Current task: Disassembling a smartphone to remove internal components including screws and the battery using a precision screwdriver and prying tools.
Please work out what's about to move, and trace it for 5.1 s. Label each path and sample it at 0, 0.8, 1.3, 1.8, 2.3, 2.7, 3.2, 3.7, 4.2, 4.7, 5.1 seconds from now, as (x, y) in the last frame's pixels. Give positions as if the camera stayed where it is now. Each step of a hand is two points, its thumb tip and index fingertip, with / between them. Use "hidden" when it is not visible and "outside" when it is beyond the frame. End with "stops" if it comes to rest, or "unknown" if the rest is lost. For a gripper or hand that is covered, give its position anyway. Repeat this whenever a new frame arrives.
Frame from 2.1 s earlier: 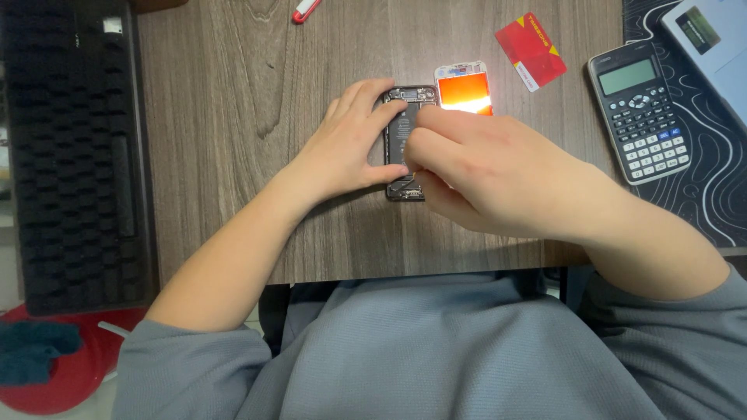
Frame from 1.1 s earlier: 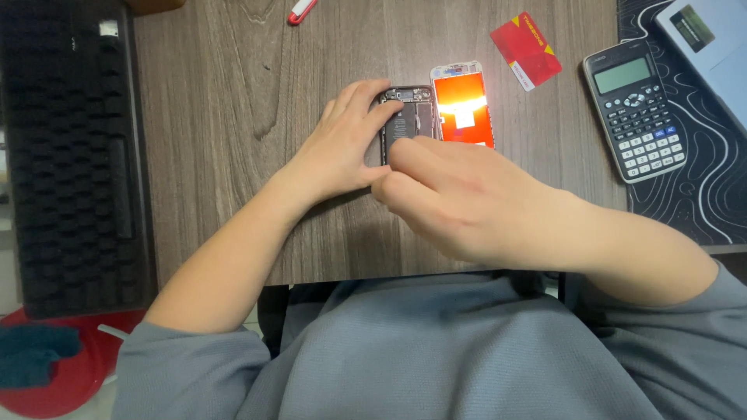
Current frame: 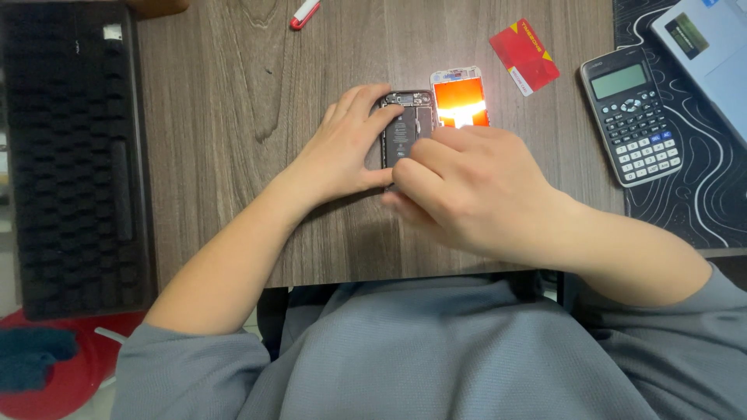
opened black smartphone body: (407, 145) (407, 145) (407, 145) (407, 145) (407, 145) (407, 145) (407, 145) (407, 145) (407, 145) (401, 146) (425, 92)
yellow and red screwdriver: hidden hidden hidden hidden hidden hidden hidden (593, 34) (532, 60) (488, 79) (504, 90)
black phone battery: (400, 139) (400, 139) (400, 139) (400, 139) (400, 139) (400, 139) (400, 139) (400, 139) (400, 139) (396, 144) (420, 89)
left hand: (401, 173)/(400, 111) (398, 174)/(399, 110) (400, 174)/(399, 111) (401, 174)/(400, 111) (399, 173)/(399, 110) (397, 174)/(399, 110) (398, 172)/(401, 110) (401, 187)/(403, 106) (401, 192)/(408, 99) (382, 132)/(364, 51) (413, 64)/(392, 8)
right hand: (383, 189)/(431, 187) (420, 189)/(418, 194) (406, 189)/(416, 194) (405, 177)/(426, 189) (394, 202)/(424, 192) (413, 203)/(419, 200) (419, 199)/(428, 198) outside/(590, 5) (447, 57)/(466, 39) (442, 56)/(444, 54) (449, 46)/(449, 59)

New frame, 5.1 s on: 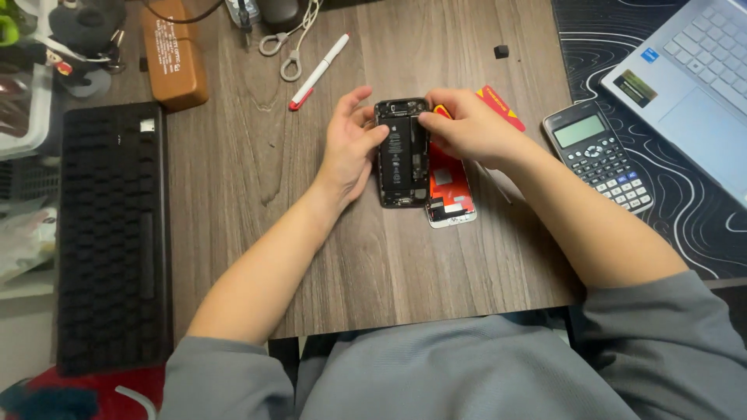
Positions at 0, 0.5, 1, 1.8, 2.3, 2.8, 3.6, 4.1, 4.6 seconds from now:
opened black smartphone body: (403, 153) (388, 122) (391, 123) (389, 123) (391, 124) (392, 131) (396, 133) (407, 139) (413, 144)
yellow and red screwdriver: (469, 148) (483, 142) (474, 129) (456, 142) stops
red plastic card: (494, 115) hidden hidden (497, 114) (484, 97) (429, 135) (431, 132) (445, 113) (441, 97)
black phone battery: (396, 153) (379, 121) (383, 122) (379, 124) (381, 125) (383, 132) (386, 133) (398, 137) (404, 142)
left hand: (390, 131)/(369, 89) (383, 128)/(395, 117) (387, 128)/(398, 118) (385, 129)/(393, 114) (389, 131)/(391, 113) (392, 131)/(384, 122) (392, 127)/(390, 117) (403, 131)/(403, 119) (410, 137)/(414, 115)
right hand: (419, 115)/(421, 125) (466, 90)/(452, 72) (468, 97)/(454, 64) (478, 119)/(511, 96) (491, 85)/(496, 90) (440, 118)/(425, 115) (435, 118)/(423, 106) (448, 96)/(442, 87) (441, 78)/(437, 79)

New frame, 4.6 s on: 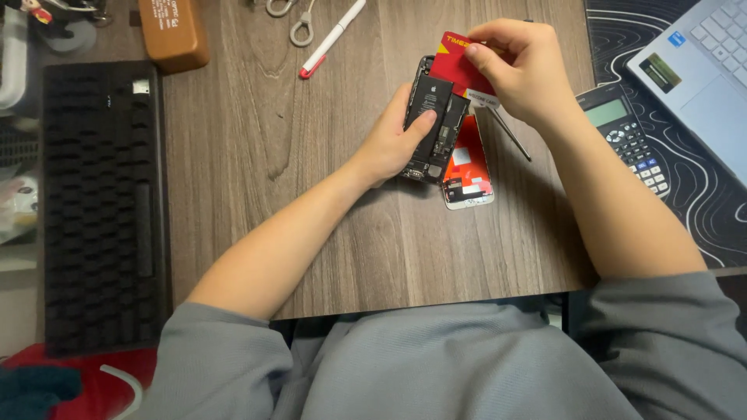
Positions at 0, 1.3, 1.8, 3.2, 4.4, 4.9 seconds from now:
opened black smartphone body: (434, 119) (419, 107) (408, 102) (386, 99) (412, 117) (415, 122)
red plastic card: (469, 69) (465, 110) (470, 108) (450, 115) (457, 122) (454, 132)
black phone battery: (427, 117) (410, 105) (402, 101) (386, 105) (405, 119) (408, 122)
left hand: (433, 112)/(436, 89) (409, 96)/(406, 86) (413, 104)/(397, 83) (409, 99)/(399, 84) (413, 102)/(415, 97) (418, 104)/(418, 97)
right hand: (470, 48)/(465, 50) (470, 93)/(458, 87) (478, 91)/(467, 84) (456, 101)/(447, 77) (467, 107)/(452, 84) (456, 116)/(445, 95)

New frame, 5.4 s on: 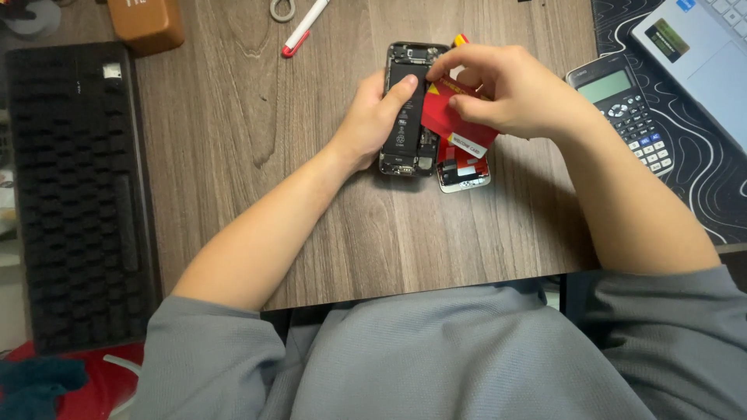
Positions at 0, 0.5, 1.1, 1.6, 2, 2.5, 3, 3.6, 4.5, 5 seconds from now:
opened black smartphone body: (414, 108) (413, 109) (406, 103) (411, 108) (406, 103) (409, 106) (412, 106) (409, 107) (386, 143) (391, 146)
red plastic card: (458, 117) (456, 120) (428, 127) (435, 134) (536, 71) (556, 70) (583, 64) (512, 76) (484, 105) (411, 150)
black phone battery: (405, 108) (405, 109) (400, 102) (408, 108) (502, 45) (517, 59) (509, 72) stops
left hand: (413, 77)/(421, 82) (406, 70)/(422, 82) (385, 66)/(404, 72) (388, 71)/(406, 85) (379, 64)/(402, 68) (405, 85)/(411, 73) (402, 76)/(415, 72) (392, 83)/(407, 70) (364, 156)/(339, 103) (389, 174)/(371, 103)
right hand: (455, 101)/(435, 86) (450, 105)/(429, 91) (431, 107)/(415, 69) (416, 114)/(416, 62) (511, 54)/(508, 0) (527, 60)/(521, 16) (563, 44)/(575, 36) (500, 52)/(513, 52) (479, 116)/(482, 84) (425, 139)/(412, 136)

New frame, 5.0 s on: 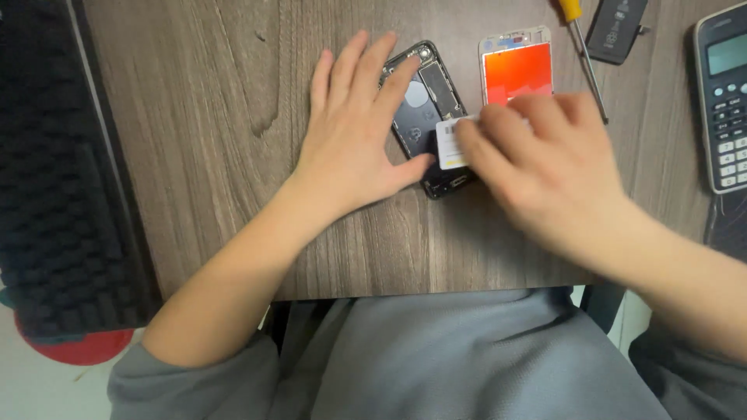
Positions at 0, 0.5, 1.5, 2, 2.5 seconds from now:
red plastic card: (467, 142) (440, 140) (437, 136) (617, 22) outside
right hand: (489, 129)/(471, 123) (465, 128)/(455, 126) (462, 128)/(456, 126) (626, 31)/outside (588, 0)/outside

